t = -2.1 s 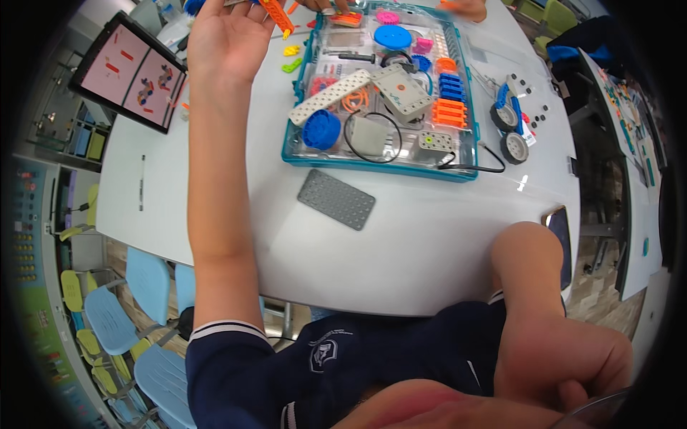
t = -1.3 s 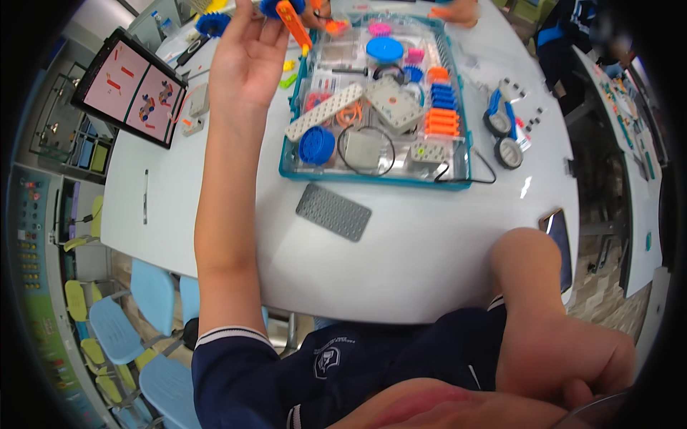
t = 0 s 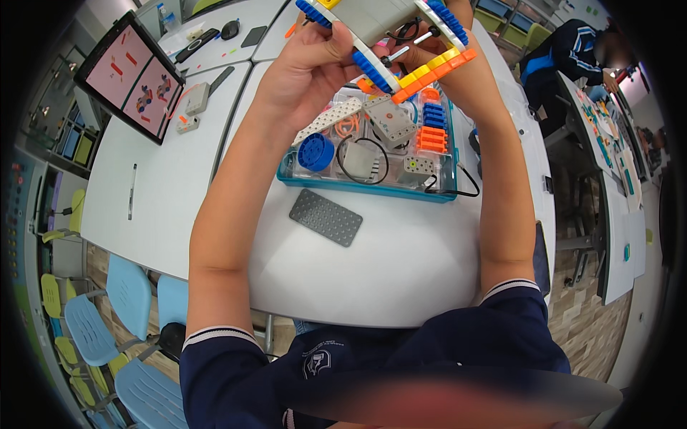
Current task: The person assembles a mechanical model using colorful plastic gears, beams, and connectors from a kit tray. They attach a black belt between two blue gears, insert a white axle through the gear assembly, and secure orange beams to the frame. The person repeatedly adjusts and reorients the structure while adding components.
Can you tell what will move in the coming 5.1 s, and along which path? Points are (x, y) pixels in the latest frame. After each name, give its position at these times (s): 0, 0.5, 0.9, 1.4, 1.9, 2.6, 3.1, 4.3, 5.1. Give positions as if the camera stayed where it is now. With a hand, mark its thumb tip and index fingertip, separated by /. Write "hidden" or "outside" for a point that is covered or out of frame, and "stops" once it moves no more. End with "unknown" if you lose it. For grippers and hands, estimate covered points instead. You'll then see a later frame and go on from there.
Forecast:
left hand: (342, 24)/(354, 26) (346, 19)/(366, 18) (335, 20)/(361, 18) (330, 21)/(337, 20) (355, 29)/(358, 18) (359, 25)/(365, 26) (366, 23)/(369, 12) (369, 25)/(363, 15) (355, 25)/(350, 17)
right hand: (401, 52)/(393, 47) (420, 31)/(405, 24) (417, 34)/(399, 32) (450, 12)/(437, 11) (397, 49)/(411, 37) (413, 28)/(418, 27) (397, 22)/(406, 17) outside (571, 32)/(551, 9)

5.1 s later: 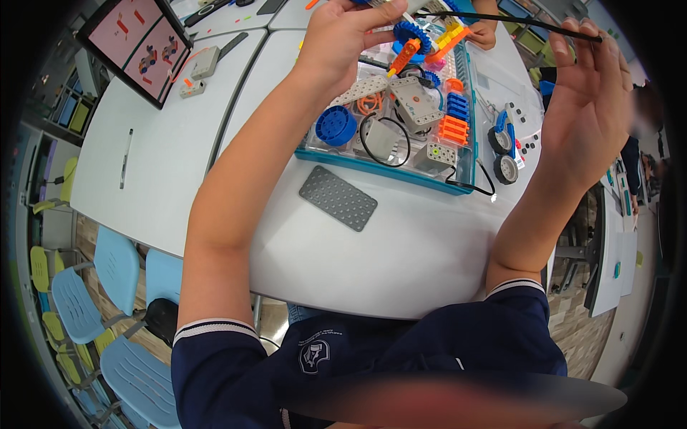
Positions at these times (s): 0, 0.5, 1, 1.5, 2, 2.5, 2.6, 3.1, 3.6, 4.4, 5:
plastic model with blue gears and orange beams: (415, 11) (423, 10) (432, 14) (435, 20) (433, 26) (440, 30) (438, 30) (440, 38) (435, 28) (429, 21) (430, 20)
left hand: (396, 3)/outside outside outside (406, 4)/outside (414, 16)/(414, 14) (419, 17)/(421, 16) (421, 20)/(422, 17) (415, 24)/(415, 25) (408, 15)/(413, 14) (418, 14)/outside (420, 19)/outside
right hand: (611, 59)/(597, 34) (550, 8)/outside (492, 5)/(494, 5) (466, 41)/(454, 24) (454, 49)/(447, 41) (457, 48)/(465, 44) (454, 47)/(464, 45) (465, 65)/(467, 56) (458, 57)/(470, 47) (444, 46)/(457, 48) (470, 53)/(482, 57)

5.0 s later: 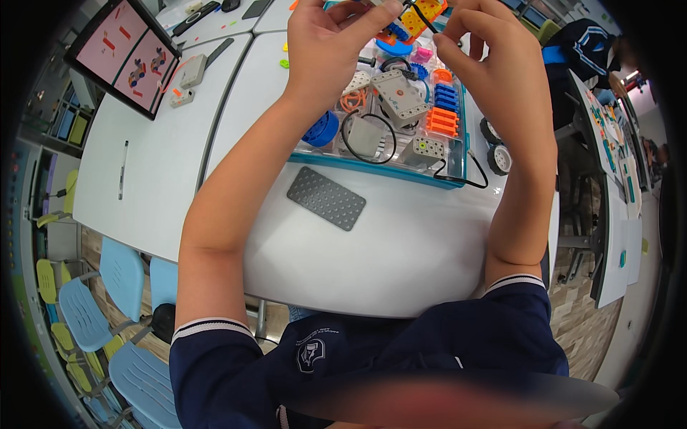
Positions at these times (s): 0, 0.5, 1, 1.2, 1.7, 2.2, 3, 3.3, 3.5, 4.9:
plastic model with blue gears and orange beams: (403, 9) (403, 9) (399, 9) (407, 12) (402, 20) (362, 19) (370, 16) (375, 7) (386, 35) (373, 91)
left hand: (391, 10)/outside outside (386, 2)/outside (392, 9)/(387, 0) (364, 10)/(376, 16) (336, 14)/(344, 17) (347, 0)/outside (350, 0)/outside (357, 31)/(375, 36) (351, 99)/(401, 89)
right hand: (446, 39)/(460, 42) outside outside outside outside outside (385, 75)/(383, 57) (395, 77)/(404, 62) (414, 117)/(416, 95) (433, 172)/(439, 166)

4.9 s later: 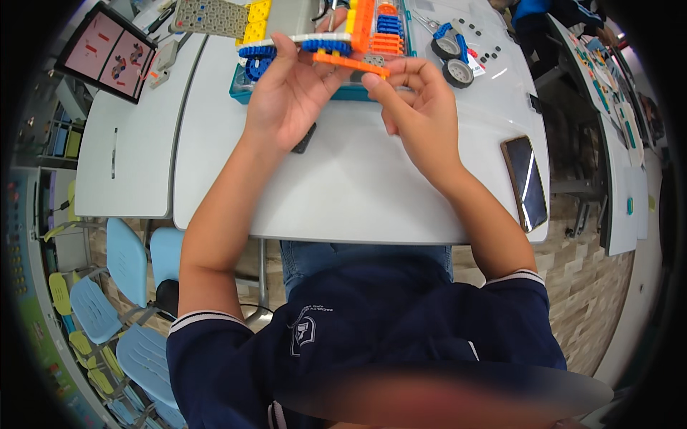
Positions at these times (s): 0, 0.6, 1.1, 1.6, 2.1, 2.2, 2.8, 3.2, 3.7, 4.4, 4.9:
plastic model with blue gears and orange beams: (295, 21) (300, 33) (296, 63) (296, 100) (323, 122) (324, 122) (343, 158) (342, 151) (343, 155) stops
left hand: (273, 30)/(330, 19) (266, 48)/(327, 19) (314, 76)/(336, 61) (327, 111)/(337, 110) (373, 125)/(390, 121) (384, 126)/(405, 118) (410, 182)/(429, 126) (410, 180)/(432, 121) (408, 184)/(427, 128) (407, 179)/(432, 126) (408, 185)/(432, 126)
right hand: (369, 79)/(380, 78) (381, 88)/(358, 96) (399, 70)/(383, 84) (409, 89)/(397, 92) (430, 101)/(421, 102) (431, 102)/(421, 103) (423, 110)/(417, 110) (421, 118)/(423, 109) (424, 125)/(425, 114) (418, 124)/(423, 113) (429, 104)/(421, 115)

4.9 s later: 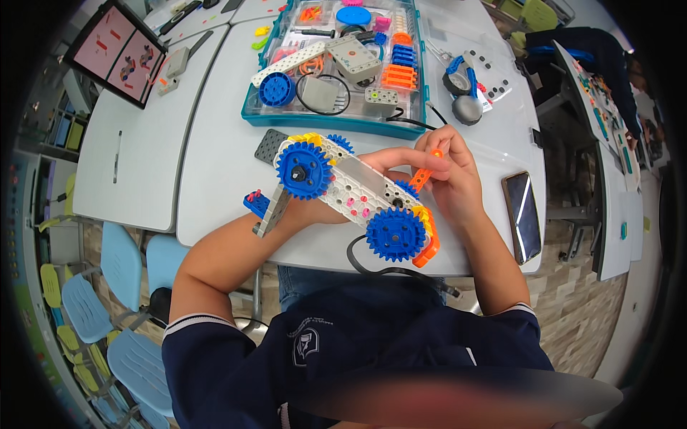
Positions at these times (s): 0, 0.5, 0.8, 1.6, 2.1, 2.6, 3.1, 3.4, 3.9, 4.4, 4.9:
plastic model with blue gears and orange beams: (349, 191) (354, 176) (355, 160) (343, 156) (342, 157) (325, 147) (323, 140) (322, 140) (322, 151) (329, 182) (326, 188)
left hand: (413, 223)/(439, 165) (417, 194)/(441, 161) (414, 178)/(435, 161) (402, 179)/(432, 166) (406, 182)/(429, 170) (389, 175)/(429, 171) (390, 171)/(424, 157) (386, 163)/(430, 174) (392, 180)/(427, 172) (374, 251)/(385, 228) (354, 260)/(370, 241)
right hand: (438, 143)/(429, 153) (439, 131)/(437, 157) (434, 131)/(435, 158) (429, 133)/(425, 156) (426, 131)/(421, 156) (423, 149)/(416, 150) (428, 155)/(429, 143) (426, 160)/(429, 144) (431, 154)/(419, 137) (429, 174)/(420, 160) (424, 197)/(418, 182)

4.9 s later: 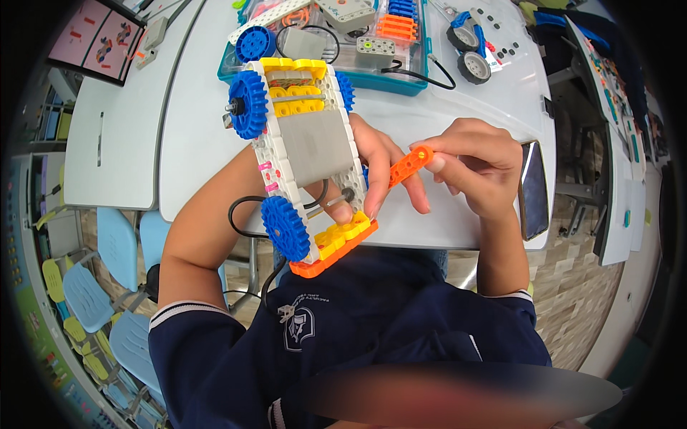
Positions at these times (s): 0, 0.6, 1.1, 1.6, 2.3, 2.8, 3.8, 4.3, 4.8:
plastic model with blue gears and orange beams: (308, 150) (312, 126) (304, 107) (340, 105) (363, 117) (357, 118) (358, 121) (362, 122) hidden
left hand: (342, 235)/(361, 213) (368, 200)/(397, 176) (382, 156)/(429, 141) (405, 129)/(433, 111) (404, 141)/(435, 120) (392, 145)/(431, 120) stops
right hand: (425, 161)/(418, 144) (435, 129)/(422, 122) (440, 130)/(429, 124) outside outside outside outside outside outside

